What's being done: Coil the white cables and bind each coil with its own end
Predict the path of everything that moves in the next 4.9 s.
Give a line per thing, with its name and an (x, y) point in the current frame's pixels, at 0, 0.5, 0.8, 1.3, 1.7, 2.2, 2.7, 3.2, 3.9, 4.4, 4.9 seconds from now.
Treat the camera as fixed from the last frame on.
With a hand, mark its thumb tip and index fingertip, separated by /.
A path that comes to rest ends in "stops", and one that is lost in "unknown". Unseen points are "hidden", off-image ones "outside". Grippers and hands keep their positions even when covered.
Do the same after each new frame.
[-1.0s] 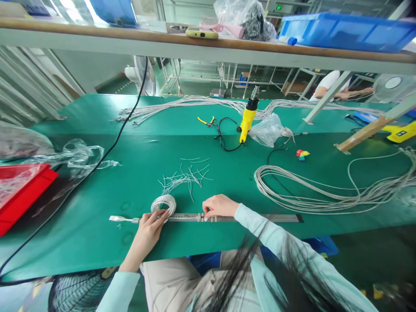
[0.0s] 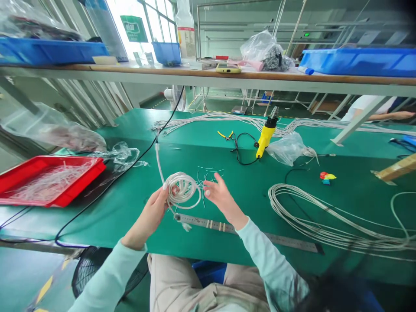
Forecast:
small coiled white cable: (181, 189) (181, 209) (177, 211) (182, 209) (180, 209) stops
left hand: (170, 186)/(177, 195) (170, 206)/(176, 212) (167, 213)/(176, 213) (167, 220)/(169, 221) (177, 219)/(178, 213) (177, 218)/(183, 211) stops
right hand: (204, 188)/(214, 173) (184, 199)/(182, 201) (178, 203)/(178, 205) (179, 202)/(181, 203) (177, 203)/(178, 203) (187, 221)/(192, 214) (196, 224)/(199, 221) (191, 220)/(193, 220) (191, 218)/(192, 220) stops

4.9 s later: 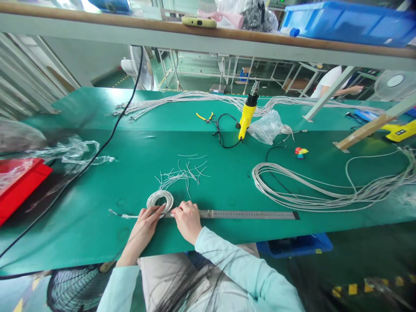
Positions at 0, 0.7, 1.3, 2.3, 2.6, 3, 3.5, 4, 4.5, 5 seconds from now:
small coiled white cable: (160, 203) (151, 192) (176, 218) (153, 224) (142, 195) (177, 201) (184, 198) (167, 206) (173, 216) (180, 226)
left hand: (159, 214)/(168, 205) (158, 201)/(156, 206) (161, 218)/(172, 222) (151, 230)/(152, 237) (152, 207)/(145, 216) (181, 214)/(184, 218) (186, 234)/(188, 223) (145, 228)/(161, 224) (153, 228)/(169, 230) (158, 231)/(173, 229)
right hand: (173, 213)/(174, 215) (175, 203)/(169, 205) (182, 218)/(183, 192) (178, 218)/(180, 213) (178, 225)/(179, 214) (188, 203)/(184, 202) (195, 201)/(194, 197) (193, 213)/(185, 204) (197, 184)/(188, 173) (157, 214)/(156, 214)

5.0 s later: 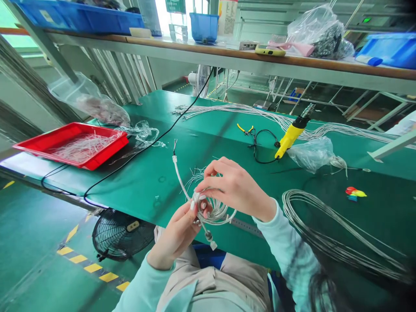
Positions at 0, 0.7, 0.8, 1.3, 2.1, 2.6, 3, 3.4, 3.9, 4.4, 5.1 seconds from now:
small coiled white cable: (213, 206) (212, 208) (212, 207) (211, 207) (202, 195) (202, 198) (201, 198) (203, 203) (199, 209) (204, 198) (213, 196)
left hand: (197, 202)/(206, 207) (195, 206)/(203, 210) (195, 205)/(204, 210) (193, 202)/(203, 208) (186, 197)/(195, 202) (185, 199)/(193, 205) (180, 200)/(191, 208) (182, 204)/(192, 215) (176, 209)/(188, 222) (185, 197)/(196, 192) (191, 195)/(190, 185)
right hand: (200, 189)/(198, 190) (196, 189)/(200, 190) (196, 189)/(200, 190) (197, 182)/(198, 186) (210, 201)/(209, 206) (207, 215)/(206, 217) (213, 213)/(207, 218) (214, 216)/(212, 221) (209, 203)/(202, 197) (212, 195)/(207, 187) (210, 185)/(219, 192)

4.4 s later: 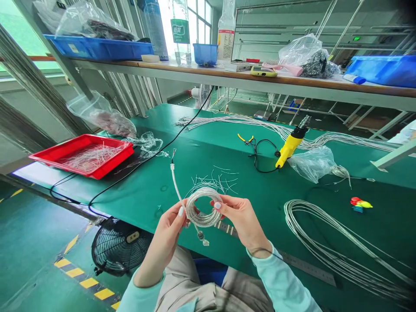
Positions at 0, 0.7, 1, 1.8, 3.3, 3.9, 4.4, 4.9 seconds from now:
small coiled white cable: (204, 207) (214, 205) (199, 201) (195, 199) stops
left hand: (187, 206)/(197, 201) (192, 204)/(192, 194) (180, 204)/(178, 198) (172, 214)/(172, 208) (168, 236)/(175, 234) (210, 231)/(215, 225) (217, 228)/(222, 224) (226, 230)/(226, 227)
right hand: (212, 204)/(208, 196) (211, 194)/(219, 201) (198, 194)/(204, 198) (194, 193)/(198, 195) (193, 200)/(193, 201) (191, 201)/(190, 201) unknown

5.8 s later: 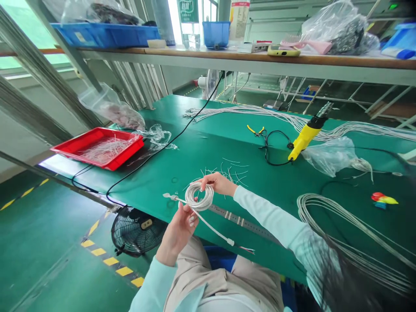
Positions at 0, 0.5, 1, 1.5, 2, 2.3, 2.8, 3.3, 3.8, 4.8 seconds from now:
small coiled white cable: (199, 196) (191, 195) (195, 199) (195, 199) (194, 201) (209, 215) (209, 208) (207, 193) (202, 194) (189, 195)
left hand: (185, 202)/(197, 204) (184, 201)/(189, 204) (186, 211)/(191, 215) (186, 213)/(191, 216) (185, 215)/(192, 219) (196, 236)/(201, 238) (193, 219)/(203, 224) (202, 194)/(205, 196) (195, 192)/(198, 194) (183, 188)/(186, 196)
right hand: (198, 187)/(201, 191) (206, 216)/(204, 212) (203, 225)/(201, 226) (203, 225)/(200, 225) (213, 214)/(210, 207) (244, 193)/(210, 181) (221, 199)/(209, 183) (208, 195)/(210, 183) (204, 193)/(202, 191) (210, 221)/(207, 223)

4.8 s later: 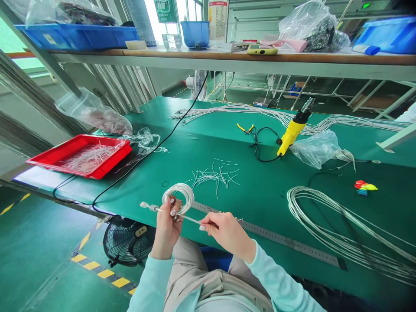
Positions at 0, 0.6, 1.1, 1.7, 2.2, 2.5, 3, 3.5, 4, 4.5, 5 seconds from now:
small coiled white cable: (178, 199) (193, 194) (194, 192) (193, 192) (192, 191) (193, 188) (194, 194) stops
left hand: (171, 193)/(175, 201) (191, 192)/(191, 192) (192, 192)/(191, 193) (192, 191)/(191, 194) (191, 189)/(190, 192) (192, 185)/(192, 190) (194, 190)/(192, 195) (192, 188)/(191, 191) (194, 188)/(194, 190) stops
right hand: (201, 224)/(199, 226) (214, 211)/(211, 211) (217, 213)/(211, 211) (203, 209)/(200, 204) (190, 202)/(193, 196) (190, 197)/(194, 193) (192, 206)/(195, 199) (200, 208)/(202, 198) (206, 210)/(203, 209) (211, 211)/(207, 209) (223, 212)/(227, 213)

